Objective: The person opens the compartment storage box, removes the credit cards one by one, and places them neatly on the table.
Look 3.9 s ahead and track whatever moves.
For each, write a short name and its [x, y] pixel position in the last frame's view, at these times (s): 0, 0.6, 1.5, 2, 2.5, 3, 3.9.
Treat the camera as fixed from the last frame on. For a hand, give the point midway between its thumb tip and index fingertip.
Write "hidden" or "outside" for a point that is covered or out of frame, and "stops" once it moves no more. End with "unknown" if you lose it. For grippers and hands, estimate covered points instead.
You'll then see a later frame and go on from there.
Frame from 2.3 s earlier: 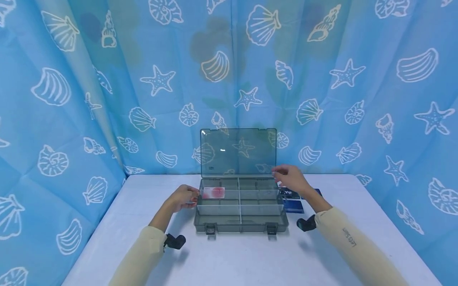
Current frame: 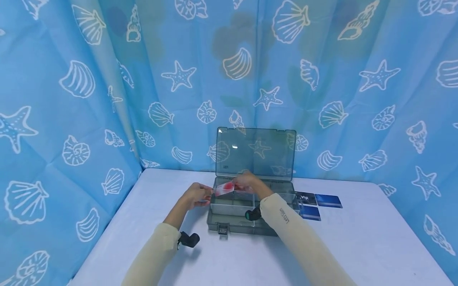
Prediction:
red and white card: [225, 188] [225, 186] [255, 179] [306, 189] [337, 211] [338, 215] hidden
right hand: [236, 179] [236, 180] [267, 174] [314, 181] [346, 203] [346, 208] unknown

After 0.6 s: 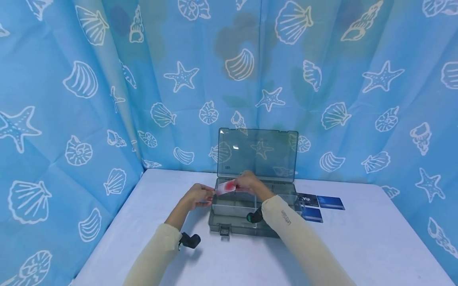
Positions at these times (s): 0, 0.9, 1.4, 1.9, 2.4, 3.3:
red and white card: [227, 187] [257, 180] [308, 190] [339, 213] [341, 217] hidden
right hand: [237, 181] [269, 175] [316, 183] [348, 204] [348, 210] unknown

